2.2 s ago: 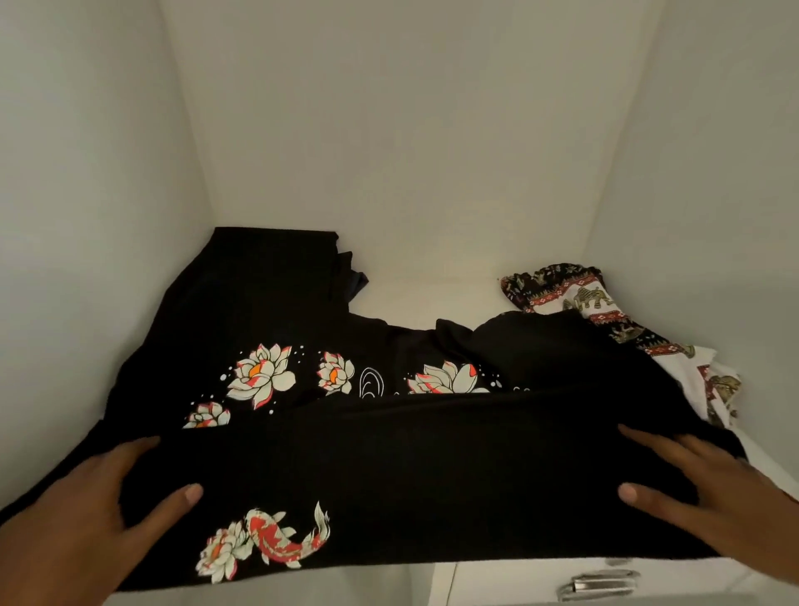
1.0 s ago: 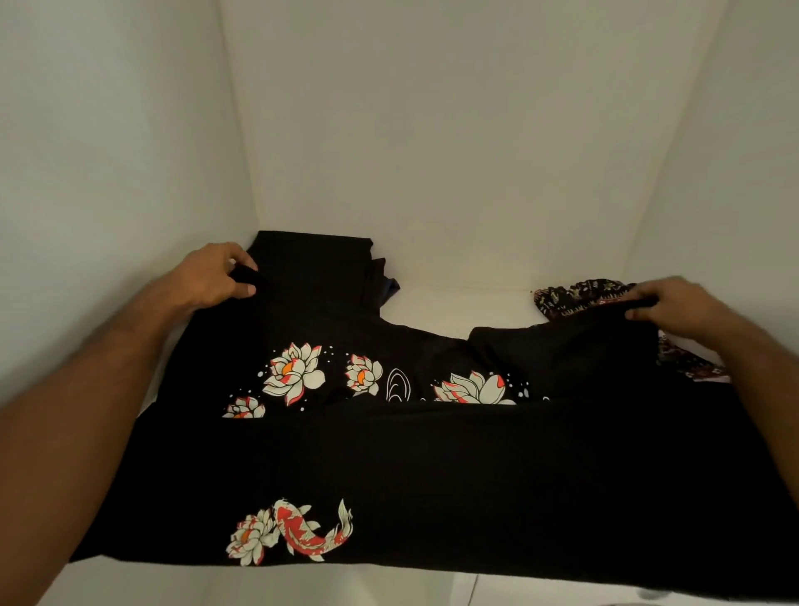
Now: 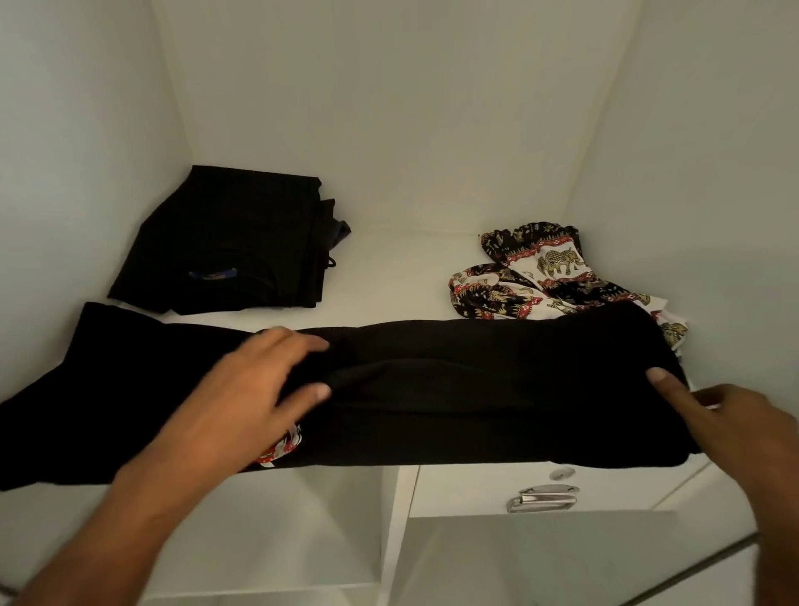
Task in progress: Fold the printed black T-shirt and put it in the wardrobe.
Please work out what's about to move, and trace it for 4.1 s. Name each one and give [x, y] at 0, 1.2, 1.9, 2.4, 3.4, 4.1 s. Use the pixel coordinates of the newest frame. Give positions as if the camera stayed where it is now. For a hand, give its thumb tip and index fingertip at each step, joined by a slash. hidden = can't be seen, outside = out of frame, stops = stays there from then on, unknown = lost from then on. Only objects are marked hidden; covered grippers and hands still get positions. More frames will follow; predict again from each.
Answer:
black T-shirt with koi and lotus print: [381, 394] [478, 390] [319, 374] [335, 379] [335, 400] [349, 404]
left hand: [324, 392]/[332, 346] [393, 266]/[408, 282] [231, 338]/[241, 309] [241, 370]/[221, 343] [191, 327]/[164, 317] [258, 378]/[221, 315]
right hand: [652, 369]/[681, 414] [627, 86]/[632, 93] [447, 332]/[469, 325] [450, 352]/[473, 337] [454, 384]/[455, 343] [474, 366]/[511, 336]

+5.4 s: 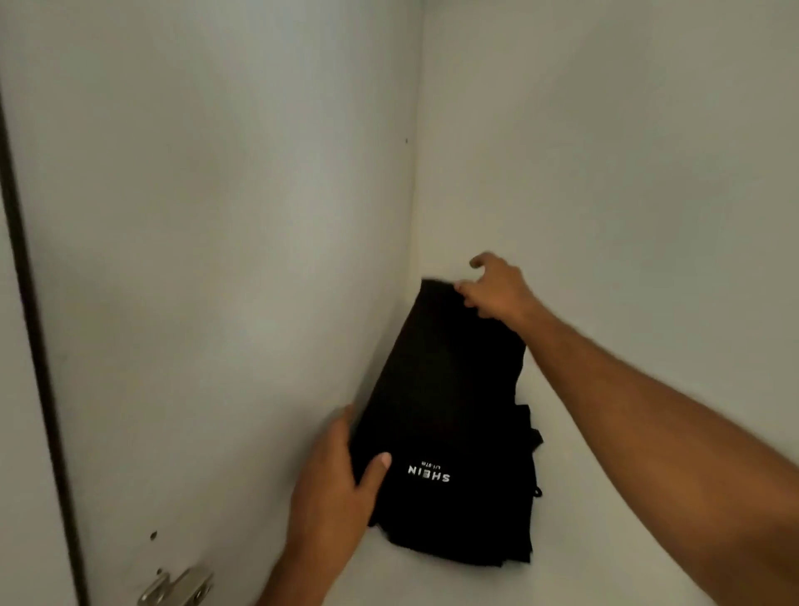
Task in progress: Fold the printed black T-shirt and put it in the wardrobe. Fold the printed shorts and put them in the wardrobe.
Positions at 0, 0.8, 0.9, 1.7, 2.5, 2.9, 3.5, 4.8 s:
black T-shirt with koi and lotus print: [443, 406] [436, 447] [429, 455] hidden hidden hidden hidden hidden
elephant-print shorts: outside outside outside outside outside [596, 579] [619, 581] outside
left hand: [396, 456]/[370, 407] [445, 525]/[422, 466] [442, 528]/[421, 465] [562, 545]/[508, 465] outside unknown
right hand: [451, 294]/[464, 280] [422, 441]/[431, 413] [432, 467]/[436, 431] outside outside outside unknown

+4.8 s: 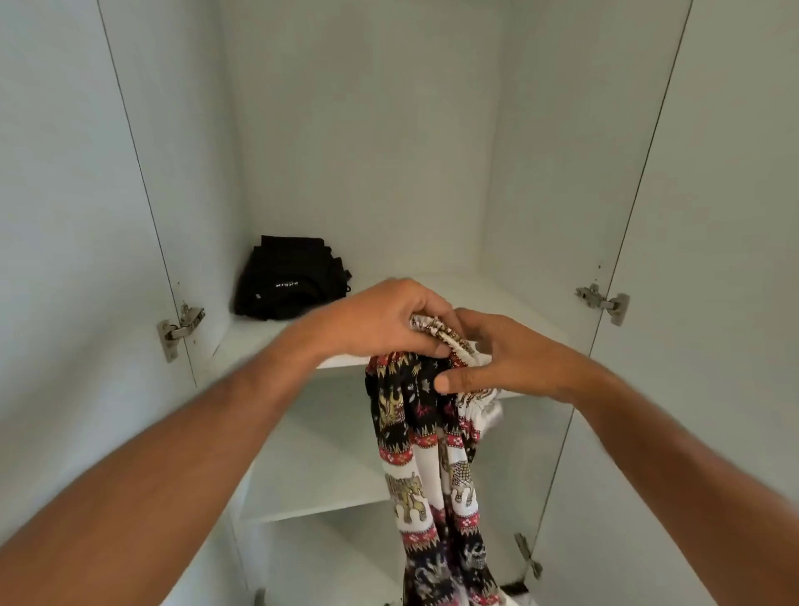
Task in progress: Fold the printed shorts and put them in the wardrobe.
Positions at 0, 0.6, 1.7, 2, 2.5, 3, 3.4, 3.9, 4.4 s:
elephant-print shorts: [431, 456] [370, 435] [455, 353] [430, 338] [408, 354] [416, 385] [418, 436] [440, 425] [488, 398]
left hand: [448, 351]/[462, 335] [334, 276]/[346, 255] [387, 156]/[376, 113] [466, 196]/[467, 162] [444, 173]/[442, 147] [425, 255]/[418, 242] [465, 273]/[458, 254] [339, 435]/[339, 466] [387, 467]/[405, 508]
right hand: [435, 383]/[424, 343] [486, 317]/[482, 318] [700, 127]/[661, 121] [498, 164]/[487, 147] [453, 189]/[465, 166] [474, 240]/[476, 218] [442, 293]/[443, 254] [433, 246]/[435, 237] [489, 211]/[491, 205]

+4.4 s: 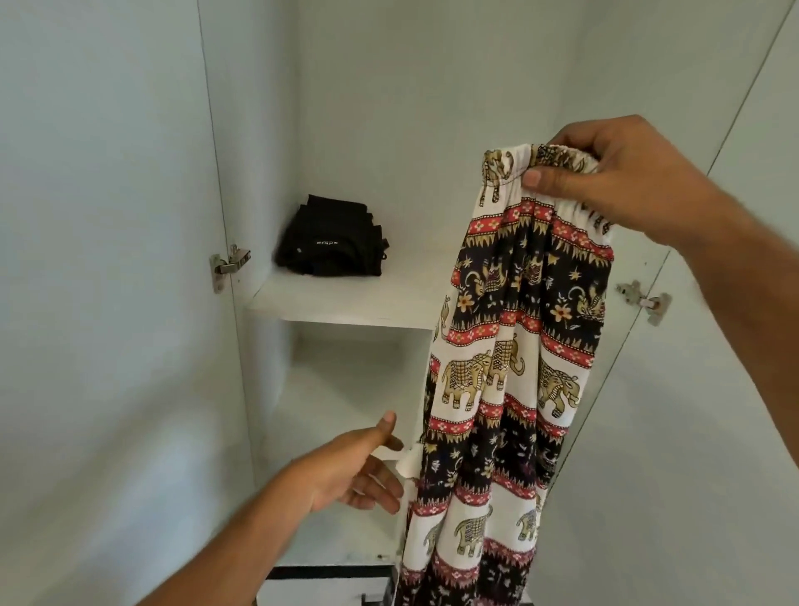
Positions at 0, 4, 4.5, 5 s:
elephant-print shorts: [506, 381] [375, 408] [371, 401] [411, 445]
right hand: [532, 174]/[536, 171] [479, 284]/[492, 299] [499, 271]/[492, 284] [521, 305]/[516, 303]

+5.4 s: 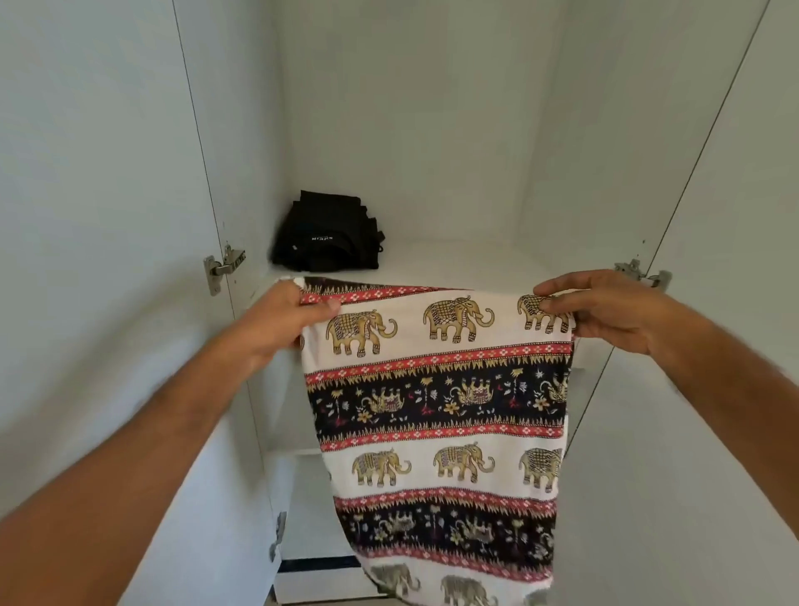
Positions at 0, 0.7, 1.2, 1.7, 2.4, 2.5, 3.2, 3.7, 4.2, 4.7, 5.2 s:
elephant-print shorts: [443, 431] [449, 375] [481, 337] [517, 226] [481, 83] [483, 86] [477, 272] [484, 272] [468, 283] [465, 276] [451, 261]
left hand: [341, 303]/[338, 307] [348, 269]/[354, 212] [370, 172]/[365, 130] [407, 43]/[379, 19] outside [414, 9]/outside [410, 315]/[415, 306] [411, 239]/[415, 236] [445, 265]/[435, 262] [444, 269]/[436, 257] [433, 277]/[418, 265]
right hand: [543, 309]/[535, 298] [564, 272]/[559, 252] [604, 196]/[605, 180] [679, 68]/[671, 62] outside [583, 17]/[586, 6] [559, 314]/[554, 310] [556, 246]/[553, 241] [515, 276]/[531, 275] [517, 278]/[529, 292] [467, 215]/[466, 214]

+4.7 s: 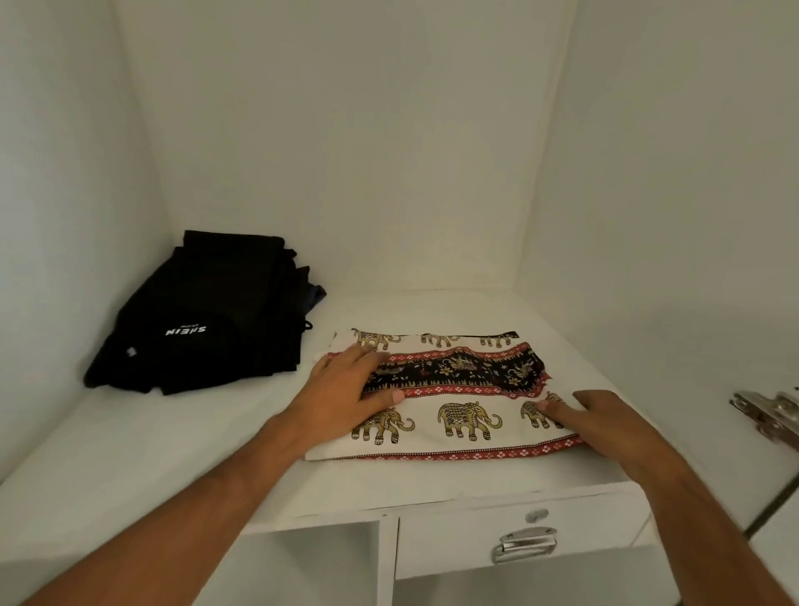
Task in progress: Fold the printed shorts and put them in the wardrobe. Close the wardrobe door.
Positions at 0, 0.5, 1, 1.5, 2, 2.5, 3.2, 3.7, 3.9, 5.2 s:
elephant-print shorts: [443, 394] [419, 381] [405, 381] [389, 386] [360, 349] [209, 169] [187, 271] [190, 271] [193, 266] hidden
left hand: [403, 391]/[392, 354] [379, 426]/[358, 378] [377, 443]/[323, 358] [391, 462]/[356, 421] [385, 427]/[365, 372] [178, 225]/[178, 192] [254, 319]/[233, 280] [270, 332]/[232, 285] [261, 332]/[209, 279] unknown
right hand: [537, 398]/[560, 425] [442, 294]/[440, 288] [314, 371]/[320, 377] [404, 325]/[422, 323] [370, 301]/[354, 287] [256, 126]/[240, 107] [192, 262]/[215, 245] [211, 258]/[227, 243] [224, 298]/[235, 271] unknown

